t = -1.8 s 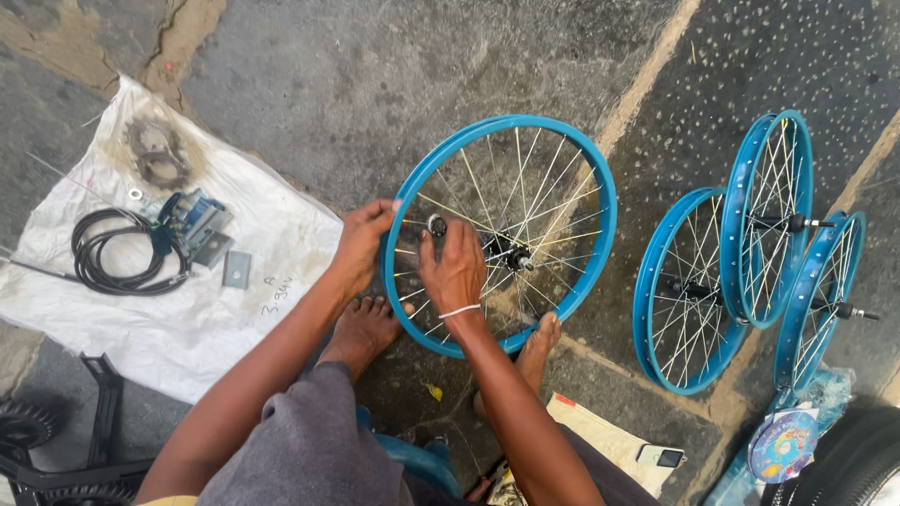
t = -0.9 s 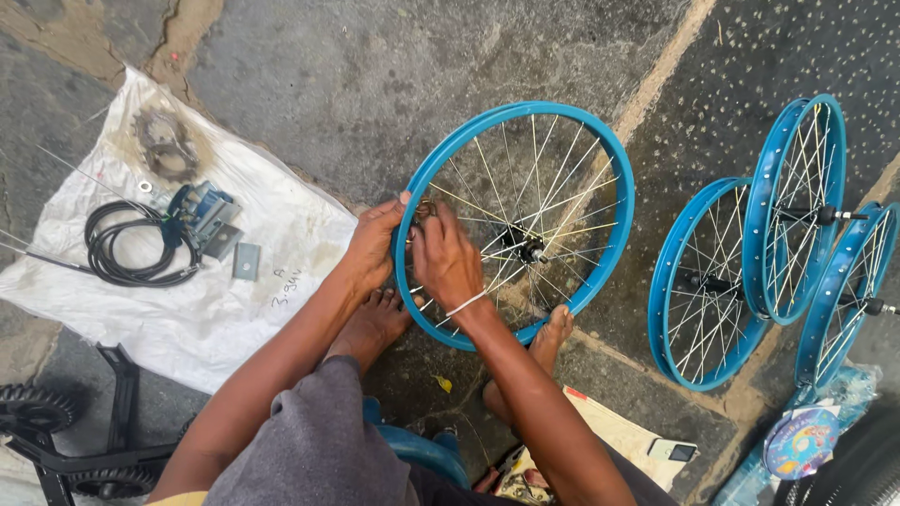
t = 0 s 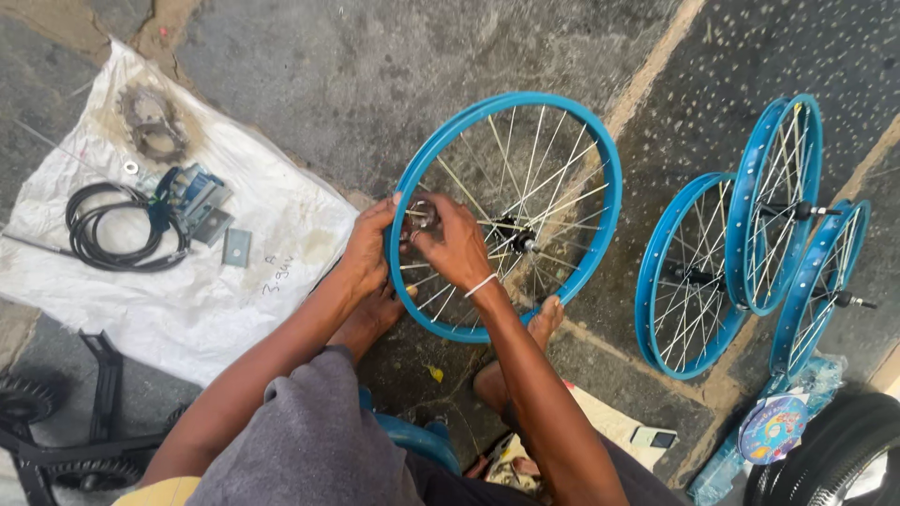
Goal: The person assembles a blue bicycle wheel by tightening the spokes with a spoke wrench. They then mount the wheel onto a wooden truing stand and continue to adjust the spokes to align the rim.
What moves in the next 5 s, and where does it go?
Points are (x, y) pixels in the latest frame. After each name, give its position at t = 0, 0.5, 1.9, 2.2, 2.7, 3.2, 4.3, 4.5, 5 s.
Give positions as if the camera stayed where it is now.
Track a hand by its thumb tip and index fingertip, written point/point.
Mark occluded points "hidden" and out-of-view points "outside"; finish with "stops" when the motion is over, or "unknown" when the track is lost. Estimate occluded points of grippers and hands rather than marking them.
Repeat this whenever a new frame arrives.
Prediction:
round metal spoke wrench: (422, 214) (422, 208) (416, 202) (418, 201) (451, 210) (418, 214) (434, 204) (424, 213) (425, 207)
left hand: (398, 198)/(409, 206) (392, 177)/(417, 197) (398, 190)/(408, 204) (401, 189)/(417, 194) (407, 158)/(401, 179) (404, 198)/(414, 208) (400, 188)/(407, 205) (400, 199)/(409, 209) (395, 169)/(422, 195)
right hand: (417, 234)/(423, 197) (412, 222)/(424, 209) (416, 208)/(426, 198) (416, 204)/(426, 194) (441, 220)/(460, 204) (426, 218)/(431, 202) (430, 218)/(442, 195) (422, 234)/(428, 192) (418, 218)/(431, 217)

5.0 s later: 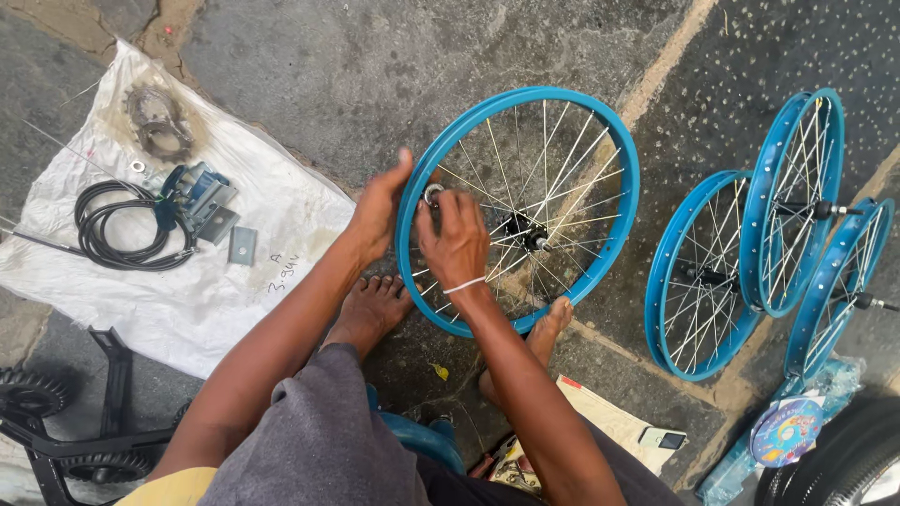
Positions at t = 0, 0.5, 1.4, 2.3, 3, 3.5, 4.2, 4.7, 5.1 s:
left hand: (404, 156)/(430, 184) (416, 155)/(414, 179) (410, 182)/(419, 194) (413, 168)/(415, 193) (411, 186)/(415, 205) (417, 152)/(424, 181) (412, 176)/(423, 195) (410, 176)/(426, 182) (415, 166)/(430, 185)
right hand: (426, 207)/(439, 206) (419, 205)/(432, 197) (421, 212)/(435, 187) (427, 217)/(440, 203) (426, 211)/(444, 201) (439, 217)/(451, 209) (423, 208)/(437, 190) (412, 211)/(428, 200) (419, 210)/(432, 206)

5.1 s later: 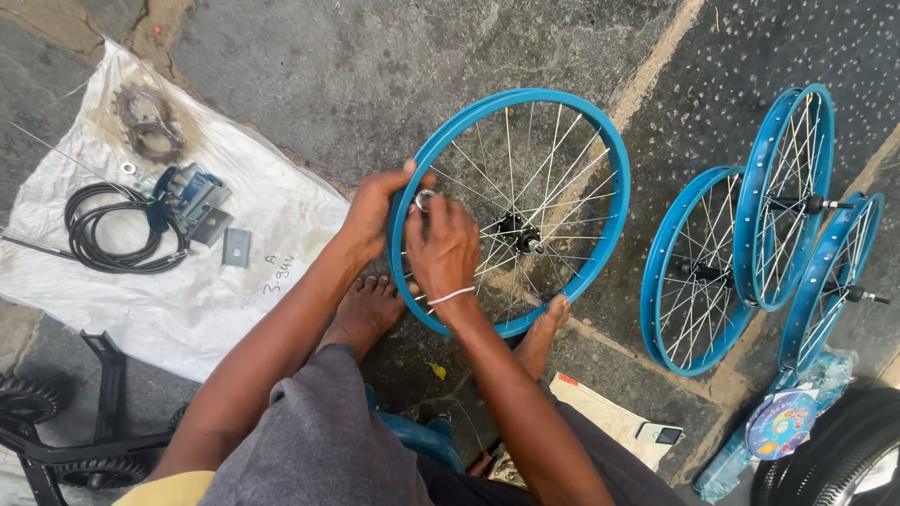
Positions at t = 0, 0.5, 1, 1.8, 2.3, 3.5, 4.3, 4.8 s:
blue spoked bicycle wheel: (510, 216) (510, 210) (511, 211) (502, 210) (504, 212) (502, 213) (497, 218) (495, 206)
round metal spoke wrench: (425, 201) (426, 191) (427, 191) (434, 199) (416, 189) (411, 203) (401, 205) (415, 204)
left hand: (411, 165)/(426, 184) (403, 181)/(411, 192) (401, 174)/(408, 190) (397, 171)/(397, 193) (400, 174)/(410, 190) (393, 184)/(401, 199) (392, 164)/(398, 183) (386, 175)/(389, 196)
right hand: (415, 210)/(429, 206) (422, 214)/(427, 178) (417, 208)/(426, 176) (432, 209)/(450, 194) (412, 204)/(420, 177) (407, 217)/(416, 189) (413, 224)/(413, 215) (429, 207)/(438, 198)

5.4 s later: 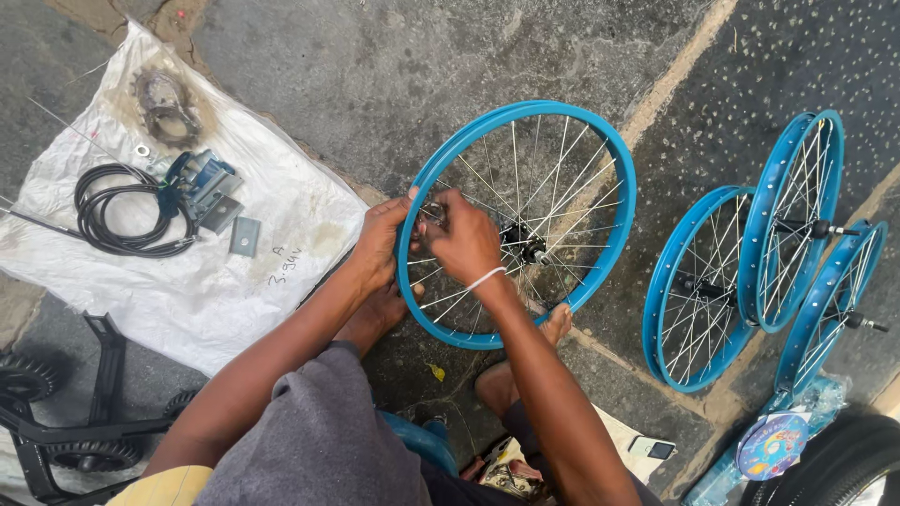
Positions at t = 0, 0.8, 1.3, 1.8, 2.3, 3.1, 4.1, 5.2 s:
blue spoked bicycle wheel: (517, 226) (516, 228) (517, 219) (535, 226) (558, 252) (535, 229) (560, 239) (812, 437)
round metal spoke wrench: (432, 212) (445, 226) (452, 262) (452, 262) hidden hidden hidden (443, 156)
left hand: (413, 193)/(423, 212) (416, 186)/(433, 202) (416, 174)/(436, 190) (568, 242)/(561, 236) (525, 307)/(543, 246) (546, 186)/(523, 200) (547, 163)/(520, 182) (444, 175)/(451, 165)
right hand: (429, 224)/(441, 207) (440, 224)/(450, 224) (513, 249)/(526, 242) (547, 224)/(543, 215) (569, 238)/(557, 242) (558, 240)/(546, 245) (604, 280)/(574, 254) (772, 422)/(763, 410)

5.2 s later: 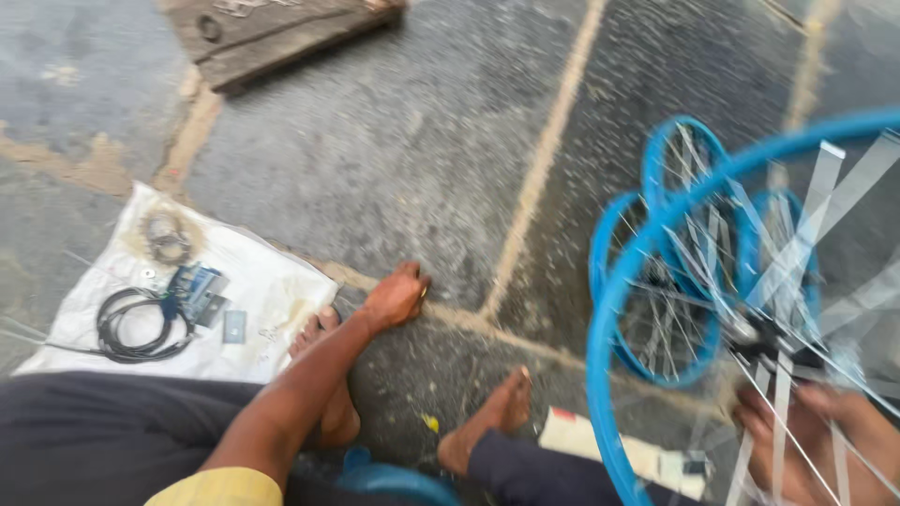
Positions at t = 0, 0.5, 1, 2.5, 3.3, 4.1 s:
blue spoked bicycle wheel: (759, 330) (712, 262) (747, 291) (756, 234) (597, 205) (559, 209)
round metal spoke wrench: (422, 288) (272, 2) (444, 339) stops
truing stand with wooden base: (274, 31) (274, 31) (244, 69) (429, 305) (458, 272) (497, 349)
left hand: (421, 293)/(424, 284) outside (220, 34)/outside (425, 165)/(441, 153) (484, 12)/(479, 36) (478, 21)/(470, 37)
right hand: (726, 336)/(716, 331) (676, 336)/(666, 332) (728, 382)/(715, 374) (652, 218)/(652, 227) (570, 220)/(558, 226) (541, 230)/(550, 237)

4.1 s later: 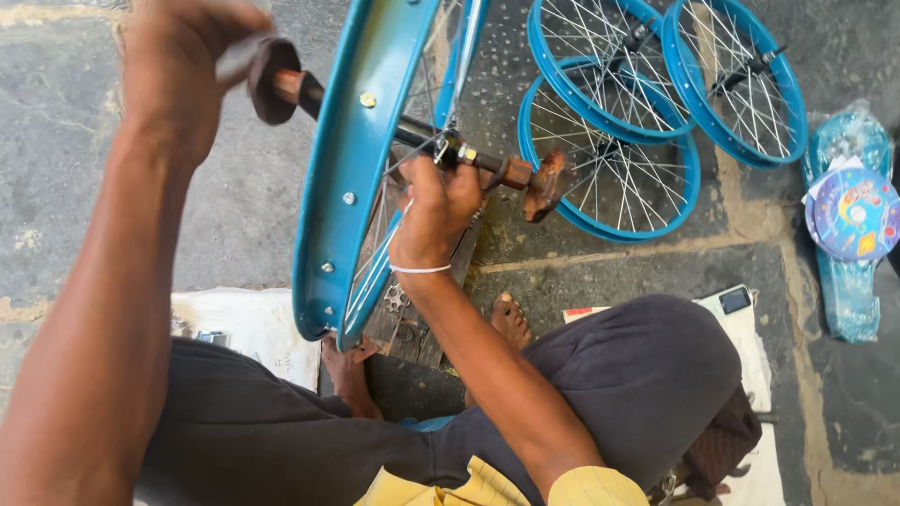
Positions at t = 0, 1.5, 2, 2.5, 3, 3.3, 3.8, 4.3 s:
truing stand with wooden base: (429, 288) (414, 292) (409, 288) (407, 286) (417, 262) (412, 259) (417, 262) (409, 280)
left hand: (227, 5)/(247, 20) (247, 18)/(262, 28) (261, 49)/(287, 46) (253, 36)/(250, 22) (256, 85)/(239, 86) (198, 28)/(186, 31) (197, 25)/(185, 26) (252, 44)/(228, 14)
right hand: (415, 163)/(428, 165) (409, 155)/(424, 152) (403, 150)/(418, 153) (406, 141)/(413, 140) (598, 166)/(558, 159) (558, 191)/(541, 176) (580, 176)/(567, 148) (554, 138)/(542, 118)

